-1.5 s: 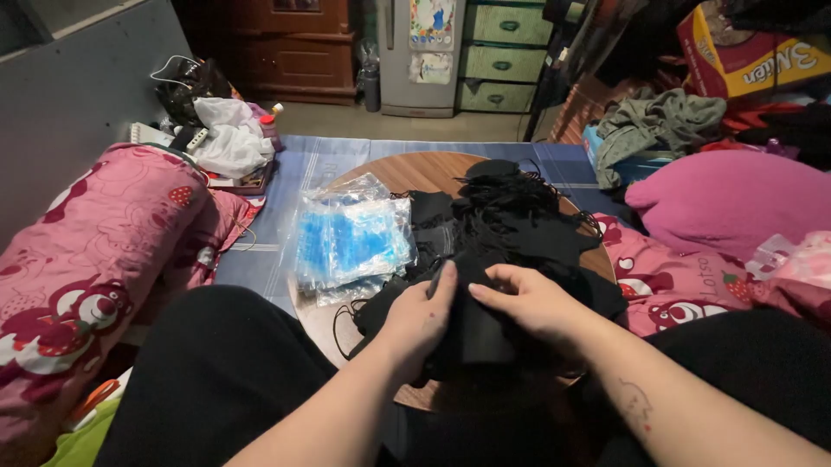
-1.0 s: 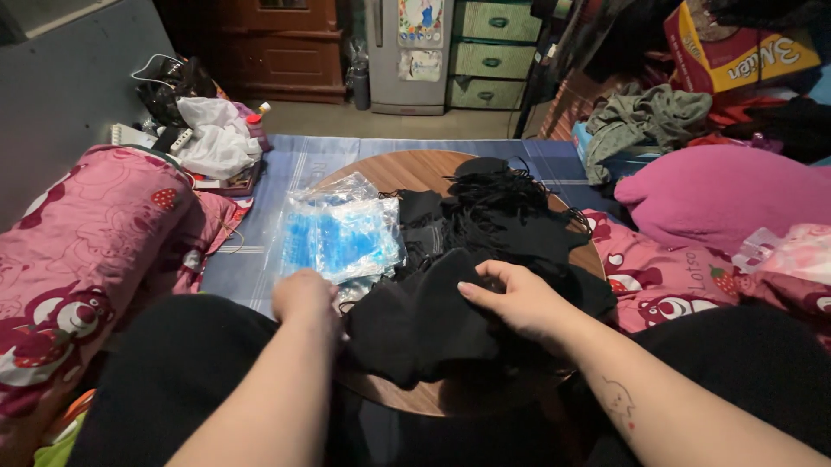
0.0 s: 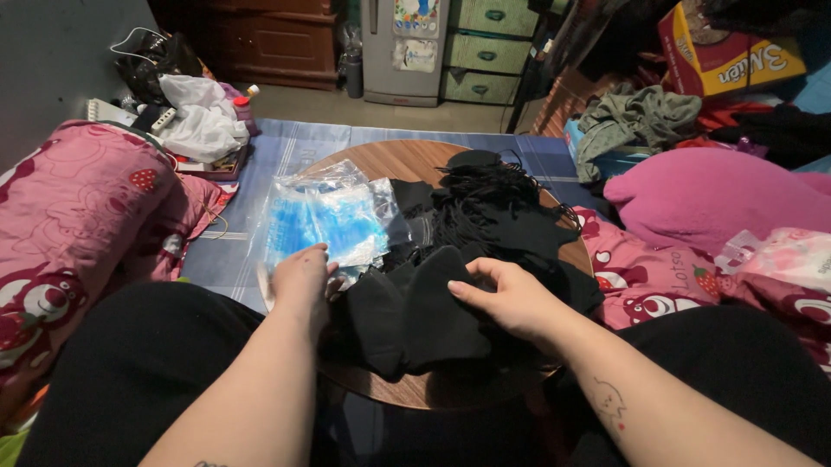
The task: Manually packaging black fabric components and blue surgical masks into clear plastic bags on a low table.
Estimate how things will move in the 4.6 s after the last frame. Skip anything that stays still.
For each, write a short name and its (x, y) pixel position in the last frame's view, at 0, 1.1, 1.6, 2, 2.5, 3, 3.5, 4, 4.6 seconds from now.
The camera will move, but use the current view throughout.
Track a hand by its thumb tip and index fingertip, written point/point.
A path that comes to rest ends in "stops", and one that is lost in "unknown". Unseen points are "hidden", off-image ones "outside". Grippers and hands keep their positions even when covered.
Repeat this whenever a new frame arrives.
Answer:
stack of black face masks: (444, 309) (445, 315) (445, 311) (445, 279) (444, 286) (442, 285) (442, 284) (445, 282) (416, 298)
clear plastic bag: (340, 226) (352, 225) (360, 227) (420, 244) (408, 265) (406, 291) (403, 285) (409, 277) (417, 267)
left hand: (329, 262)/(328, 245) (364, 240)/(356, 217) (358, 243)/(340, 252) (384, 260)/(416, 237) (369, 269)/(411, 228) (381, 238)/(384, 239) (358, 211)/(364, 244) (381, 236)/(390, 251) (404, 234)/(410, 241)
right hand: (443, 295)/(446, 293) (447, 300)/(450, 296) (448, 297)/(452, 292) (462, 268)/(466, 256) (448, 269)/(450, 260) (454, 259)/(452, 260) (447, 265)/(447, 257) (458, 269)/(456, 255) (426, 291)/(423, 278)

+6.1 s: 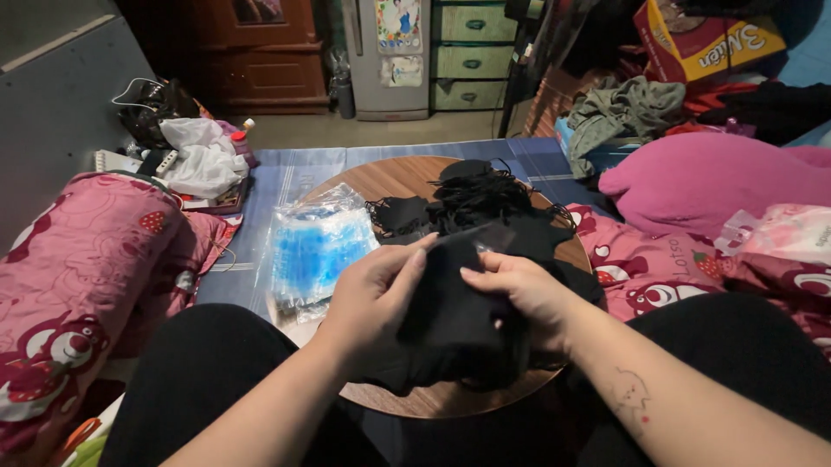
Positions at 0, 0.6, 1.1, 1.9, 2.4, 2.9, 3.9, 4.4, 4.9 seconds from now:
stack of black face masks: (461, 298) (471, 313) (464, 312) (475, 345) (470, 318) (467, 304) (464, 289) (446, 260) (465, 301)
clear plastic bag: (457, 292) (449, 301) (448, 303) (450, 273) (468, 289) (467, 291) (456, 280) (444, 258) (462, 288)
left hand: (427, 252)/(438, 241) (445, 285)/(459, 264) (439, 272)/(453, 253) (485, 317)/(504, 308) (447, 274)/(454, 268) (401, 246)/(401, 271) (447, 265)/(429, 270) (415, 238)/(410, 245) (455, 288)/(447, 280)
right hand: (462, 275)/(454, 270) (473, 264)/(458, 274) (465, 262)/(453, 270) (464, 261)/(458, 275) (461, 255)/(465, 268) (448, 270)/(454, 262) (483, 242)/(481, 248) (480, 254)/(491, 232) (485, 267)/(484, 225)

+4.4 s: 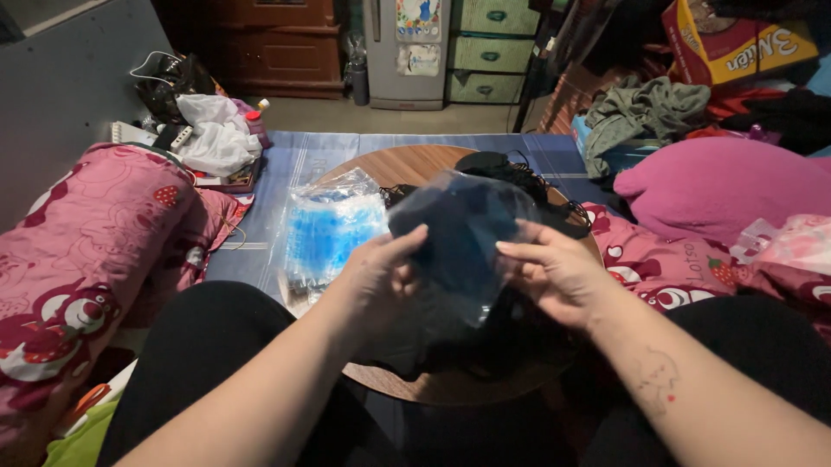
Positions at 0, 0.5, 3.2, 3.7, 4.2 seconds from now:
stack of black face masks: (461, 249) (479, 291) hidden hidden hidden
clear plastic bag: (460, 246) (476, 278) hidden hidden hidden
left hand: (433, 224)/(426, 232) (472, 276)/(462, 269) (376, 216)/(395, 231) (385, 228)/(393, 239) (370, 256)/(386, 252)

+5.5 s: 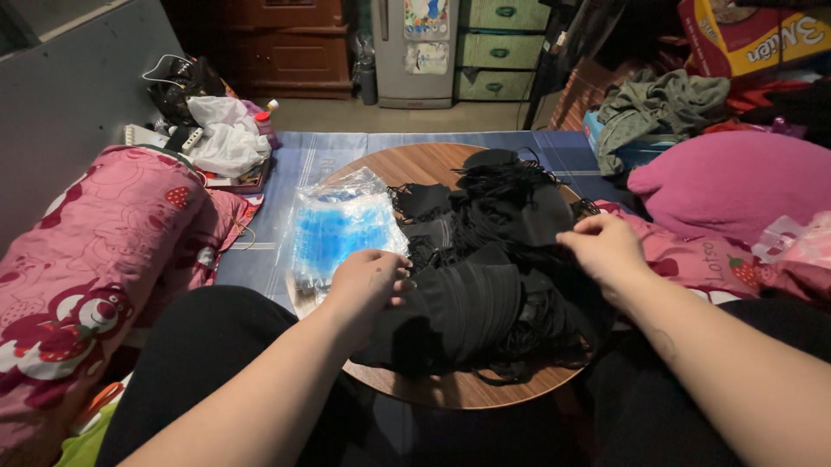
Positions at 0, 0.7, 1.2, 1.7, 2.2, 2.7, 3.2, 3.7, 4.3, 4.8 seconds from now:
black face mask: (545, 218) (497, 291) (471, 291) (460, 284) (459, 280) (451, 276) (448, 278) (444, 277) (443, 268) (446, 266)
black face mask: hidden hidden hidden (541, 232) (541, 228) (568, 219) (536, 232) (479, 293) stops
left hand: (401, 265)/(408, 269) (460, 256)/(475, 284) (458, 269)/(477, 282) (465, 256)/(476, 275) (461, 250)/(469, 270) (452, 245)/(460, 263) (442, 252)/(449, 268) (475, 245)/(486, 283) (483, 279)/(481, 291) (471, 279)/(476, 290)
right hand: (559, 238)/(576, 232) (508, 234)/(502, 232) (535, 221)/(542, 219) (554, 247)/(584, 242) (548, 248)/(574, 240) (585, 200)/(599, 202) (556, 199)/(561, 190) (470, 262)/(475, 252) (470, 260)/(481, 251) (474, 253)/(481, 257)

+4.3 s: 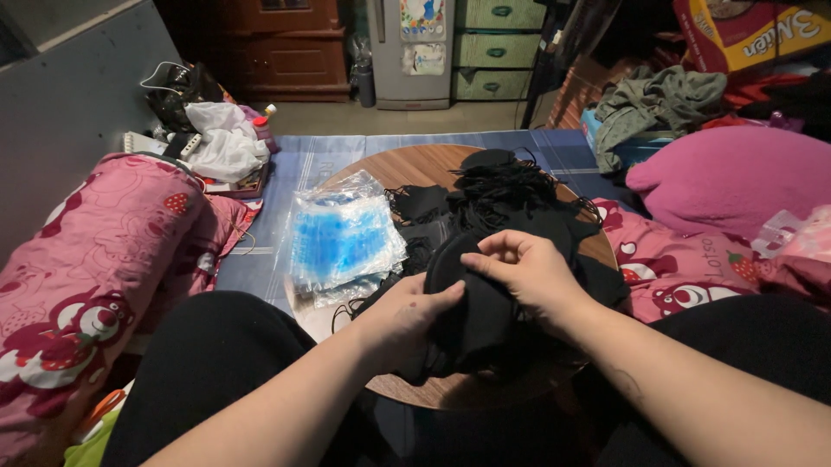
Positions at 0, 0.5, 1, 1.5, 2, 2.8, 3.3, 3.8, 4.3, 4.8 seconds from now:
black face mask: (475, 298) (480, 299) (480, 301) (475, 298) (474, 295) (471, 299) (462, 295) (451, 291) (452, 296) (454, 302)
left hand: (478, 280)/(478, 292) (466, 280)/(473, 291) (470, 277)/(474, 306) (493, 286)/(483, 300) (476, 274)/(475, 302) (485, 277)/(479, 305) (473, 267)/(470, 301) (451, 261)/(457, 292) (445, 270)/(453, 296) (446, 280)/(448, 304)
right hand: (466, 261)/(477, 252) (470, 254)/(477, 257) (469, 257)/(471, 264) (465, 254)/(468, 242) (465, 251)/(466, 239) (471, 258)/(460, 243) (492, 233)/(488, 240) (541, 246)/(574, 242) (542, 249)/(576, 239) (542, 243)/(563, 240)

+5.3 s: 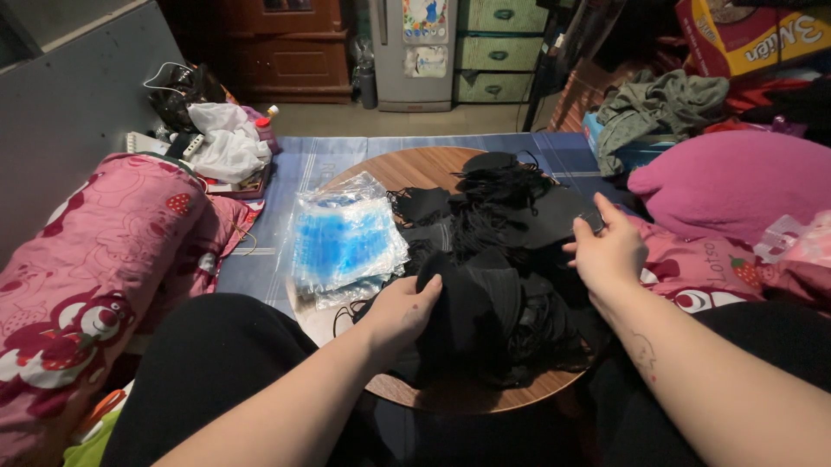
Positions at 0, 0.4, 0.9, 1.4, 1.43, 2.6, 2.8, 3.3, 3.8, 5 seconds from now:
black face mask: (561, 218) (557, 218) (551, 223) (554, 226) (557, 224) (472, 295) (469, 301) (468, 306) (468, 302) (448, 293)
black face mask: hidden hidden hidden hidden hidden (557, 238) (557, 238) (557, 238) (557, 238) (565, 223)
left hand: (448, 278)/(450, 303) (448, 275)/(451, 301) (446, 273)/(452, 300) (444, 273)/(451, 298) (444, 273)/(450, 298) (453, 256)/(475, 294) (435, 249)/(472, 295) (477, 274)/(477, 297) (473, 273)/(473, 293) (444, 266)/(449, 281)
right hand: (580, 223)/(601, 200) (576, 224)/(590, 198) (565, 238)/(570, 207) (555, 247)/(569, 244) (557, 241)/(572, 239) (463, 270)/(474, 264) (461, 274)/(472, 270) (462, 282)/(469, 274) (467, 267)/(481, 265) (573, 223)/(590, 234)

